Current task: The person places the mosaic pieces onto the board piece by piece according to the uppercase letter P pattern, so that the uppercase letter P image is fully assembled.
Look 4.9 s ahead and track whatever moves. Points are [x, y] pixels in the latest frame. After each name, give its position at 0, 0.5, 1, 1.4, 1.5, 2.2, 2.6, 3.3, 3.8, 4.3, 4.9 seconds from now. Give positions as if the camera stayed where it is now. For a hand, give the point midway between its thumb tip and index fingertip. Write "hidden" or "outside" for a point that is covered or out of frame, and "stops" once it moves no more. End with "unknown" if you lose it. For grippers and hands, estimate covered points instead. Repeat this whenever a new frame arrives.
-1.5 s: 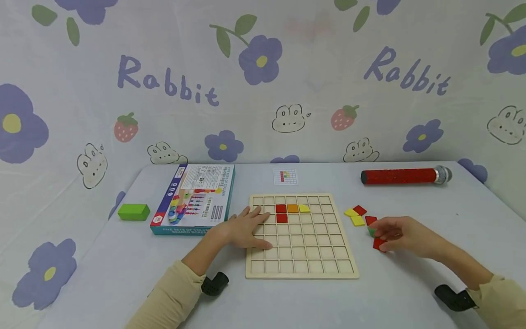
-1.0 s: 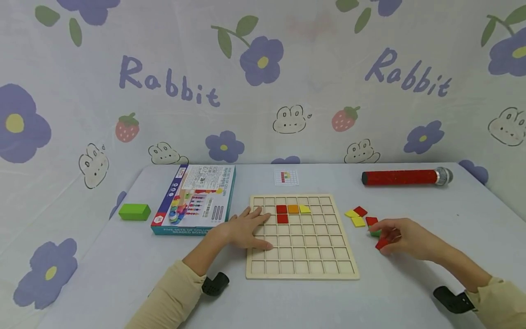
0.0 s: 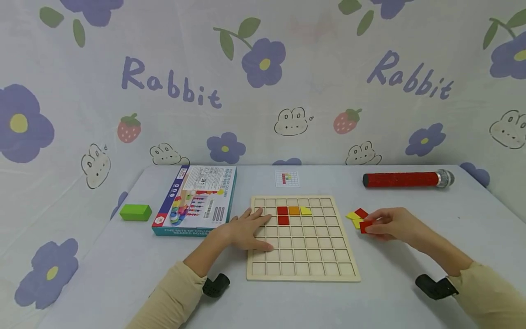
red square tile: [366, 227] [339, 226] [316, 224] [301, 227] [297, 228] [286, 229] stops
right hand: [359, 221] [335, 218] [314, 216] [301, 217] [297, 218] [288, 220] [289, 219] [301, 216] [328, 207] [353, 197] [365, 197]

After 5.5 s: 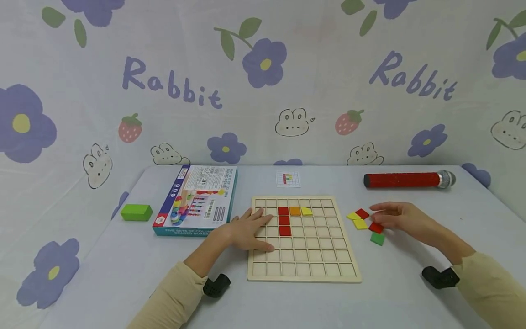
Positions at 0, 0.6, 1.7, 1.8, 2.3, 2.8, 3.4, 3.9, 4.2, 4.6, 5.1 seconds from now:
red square tile: [376, 228] [377, 226] [375, 219] [372, 220] [345, 223] [322, 232] [299, 240] [290, 241] stops
right hand: [366, 208] [365, 217] [367, 213] [363, 212] [341, 216] [320, 224] [300, 229] [291, 231] [290, 230] [293, 227] [304, 222]

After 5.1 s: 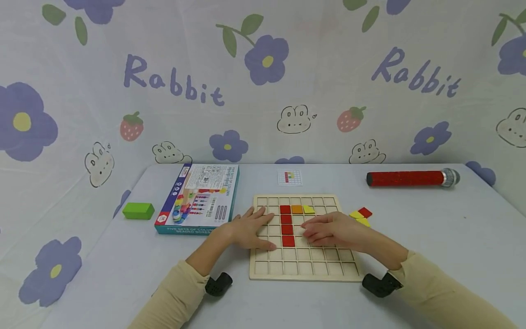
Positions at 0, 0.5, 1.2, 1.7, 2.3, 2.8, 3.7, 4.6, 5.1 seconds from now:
red square tile: [365, 212] [365, 212] [365, 212] [368, 215] [373, 217] [374, 217] [374, 211] [333, 232] [310, 248]
right hand: [306, 221] [335, 201] [351, 185] [353, 192] [362, 206] [362, 211] [366, 206] [330, 225] [309, 238]

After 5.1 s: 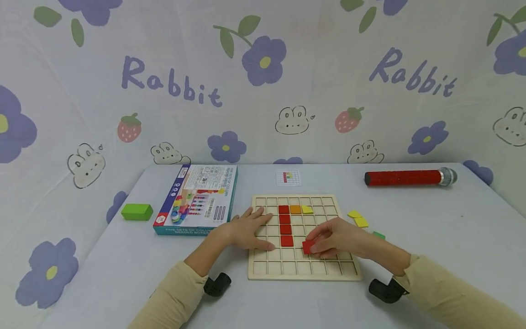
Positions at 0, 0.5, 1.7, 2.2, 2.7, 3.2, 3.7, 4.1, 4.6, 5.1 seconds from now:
red square tile: [309, 247] [292, 252] [288, 253] stops
right hand: [308, 237] [293, 241] [293, 240] [306, 217] [319, 197] [312, 198] [321, 195] [335, 194] [353, 198] [361, 210]

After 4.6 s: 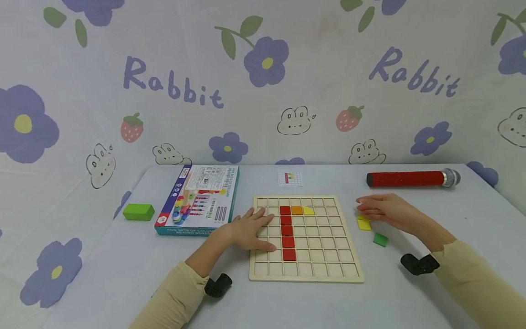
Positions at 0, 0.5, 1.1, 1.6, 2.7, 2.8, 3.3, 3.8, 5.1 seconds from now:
green square tile: [381, 239] [381, 239] [380, 239] [383, 231] [333, 223] [328, 223] [307, 226] [300, 228] [300, 231]
right hand: [355, 198] [364, 211] [369, 229] [373, 226] [330, 216] [326, 216] [308, 218] [301, 220] [317, 207]

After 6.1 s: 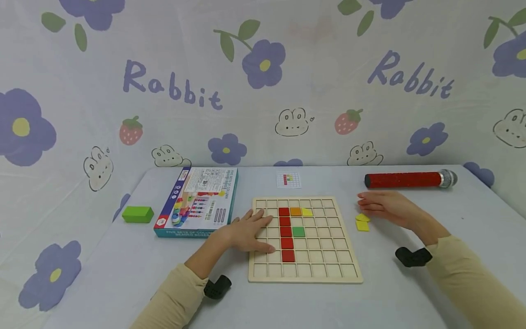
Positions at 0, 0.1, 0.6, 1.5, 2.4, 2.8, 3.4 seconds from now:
yellow angled tile: [362, 218] [362, 218] [362, 217] [362, 211] [347, 214] [331, 220] [316, 227]
right hand: [357, 193] [357, 195] [356, 207] [357, 207] [343, 207] [327, 212] [314, 218]

